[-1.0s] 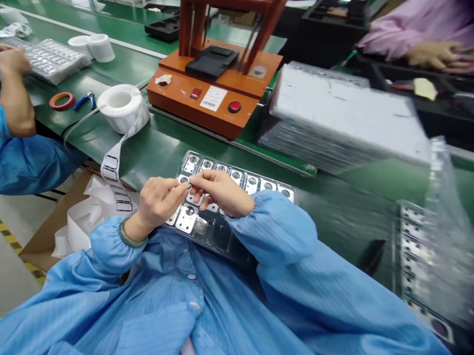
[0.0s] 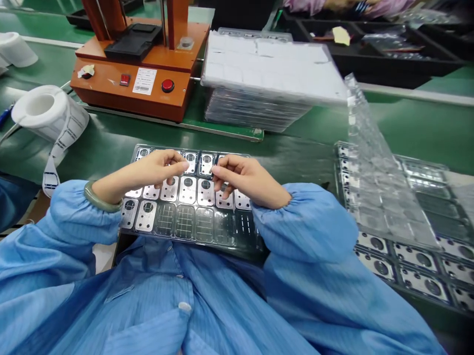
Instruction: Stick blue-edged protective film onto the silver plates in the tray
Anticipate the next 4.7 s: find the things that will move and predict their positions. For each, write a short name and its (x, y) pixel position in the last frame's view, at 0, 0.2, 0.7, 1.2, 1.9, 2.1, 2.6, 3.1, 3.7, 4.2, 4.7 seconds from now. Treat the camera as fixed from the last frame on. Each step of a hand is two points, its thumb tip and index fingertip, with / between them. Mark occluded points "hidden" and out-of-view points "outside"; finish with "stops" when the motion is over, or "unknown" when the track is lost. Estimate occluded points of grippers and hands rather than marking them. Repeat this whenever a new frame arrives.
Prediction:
blue-edged protective film: (200, 170) (218, 159) (221, 168) (230, 168) (236, 156) (237, 160) (229, 167) stops
left hand: (190, 165)/(186, 170) (209, 161)/(201, 169) (219, 164)/(214, 168) (220, 169)/(215, 173) (231, 160)/(223, 164) (231, 163)/(223, 169) (223, 168)/(220, 172) stops
right hand: (209, 170)/(215, 175) (221, 161)/(224, 167) (229, 160)/(231, 168) (252, 151)/(239, 160) (241, 163)/(239, 166) (245, 166)/(243, 170) (238, 170)/(237, 177) stops

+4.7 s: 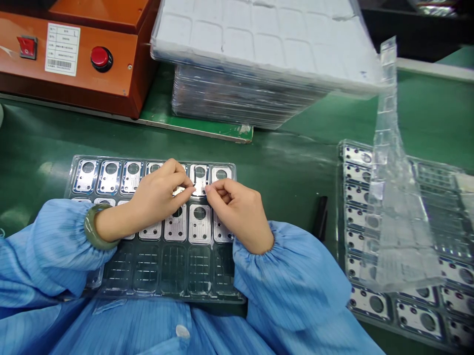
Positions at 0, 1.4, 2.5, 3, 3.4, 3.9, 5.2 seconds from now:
blue-edged protective film: (199, 182) (199, 183) (213, 182) (199, 185) (200, 184) (204, 183) (191, 190)
silver plate with holes: (199, 180) (199, 180) (226, 165) (199, 182) (200, 181) (206, 178) (192, 188)
left hand: (190, 188)/(188, 188) (192, 190)/(187, 187) (176, 194)/(200, 174) (192, 203)/(187, 208) (189, 197)/(189, 196) (191, 194)/(191, 190) (178, 182)/(180, 184)
right hand: (209, 188)/(208, 195) (208, 194)/(209, 198) (226, 195)/(225, 191) (208, 209)/(206, 208) (206, 207)/(206, 207) (208, 202)/(207, 202) (199, 205)/(199, 207)

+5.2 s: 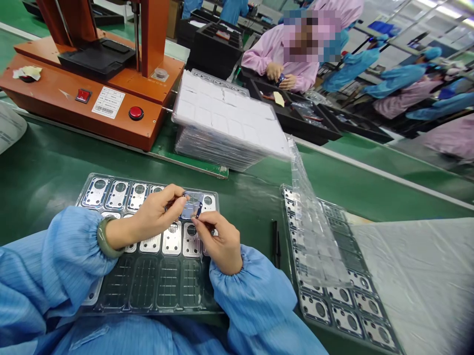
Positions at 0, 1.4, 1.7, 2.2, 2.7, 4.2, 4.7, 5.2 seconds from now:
blue-edged protective film: (191, 207) (184, 205) (186, 206) (179, 216) (186, 215) (187, 212) (185, 209) (189, 200)
silver plate with holes: (191, 206) (184, 205) (186, 206) (179, 216) (186, 215) (187, 212) (185, 209) (189, 200)
left hand: (184, 200)/(182, 202) (182, 192)/(181, 197) (182, 194)/(182, 197) (187, 195)/(178, 204) (189, 197)/(179, 207) (186, 194)/(177, 203) (184, 192)/(177, 199) (184, 194)/(184, 189)
right hand: (195, 220)/(196, 221) (206, 218)/(201, 212) (191, 219)/(192, 230) (185, 227)/(189, 238) (193, 220)/(196, 230) (192, 225)/(190, 216) (189, 224)/(186, 211) (193, 212)/(194, 202)

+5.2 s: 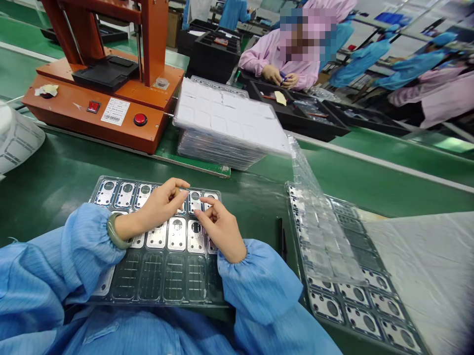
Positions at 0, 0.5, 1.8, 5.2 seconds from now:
white backing strip of film roll: (16, 148) (16, 148) outside outside
left hand: (187, 192)/(187, 188) (187, 203)/(192, 200) (20, 265)/(3, 273) (169, 205)/(159, 192)
right hand: (197, 210)/(198, 201) (190, 214)/(186, 209) (183, 219)/(185, 209) unknown

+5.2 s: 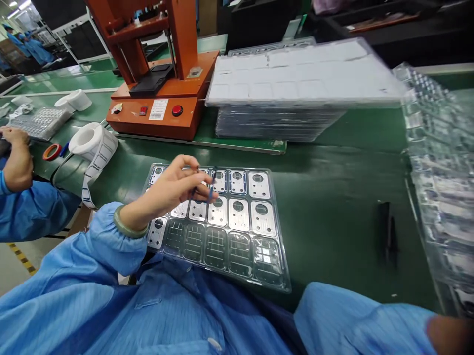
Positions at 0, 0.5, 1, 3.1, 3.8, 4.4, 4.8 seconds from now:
blue-edged protective film: (207, 184) (252, 185) (252, 186) (277, 178) (277, 180) (276, 183) (266, 183)
left hand: (203, 176)/(194, 167) (246, 186)/(246, 171) (241, 186)/(246, 172) (232, 285)/(333, 308) (271, 170)/(263, 176) (273, 183)/(258, 187) (260, 187)/(252, 191)

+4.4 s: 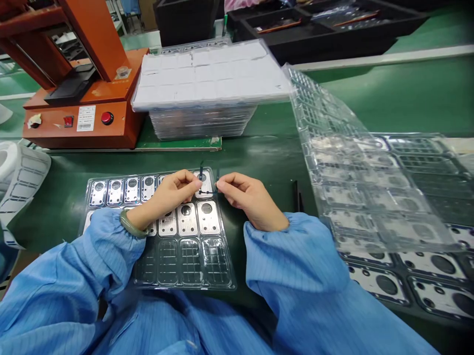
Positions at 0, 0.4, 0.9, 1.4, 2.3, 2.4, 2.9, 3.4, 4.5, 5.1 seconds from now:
left hand: (205, 182)/(196, 187) (199, 186)/(195, 191) (199, 189)/(195, 192) (199, 189)/(196, 191) (199, 189)/(196, 191) (199, 189)/(196, 191) (198, 192)/(197, 192) (198, 192)/(196, 191) stops
right hand: (216, 182)/(217, 187) (211, 184)/(212, 189) (210, 187)/(211, 193) (210, 187)/(211, 192) (210, 187)/(210, 192) (210, 187)/(210, 193) (210, 188)/(209, 192) (212, 190)/(210, 191) (207, 190)/(211, 188) (208, 187)/(209, 184)

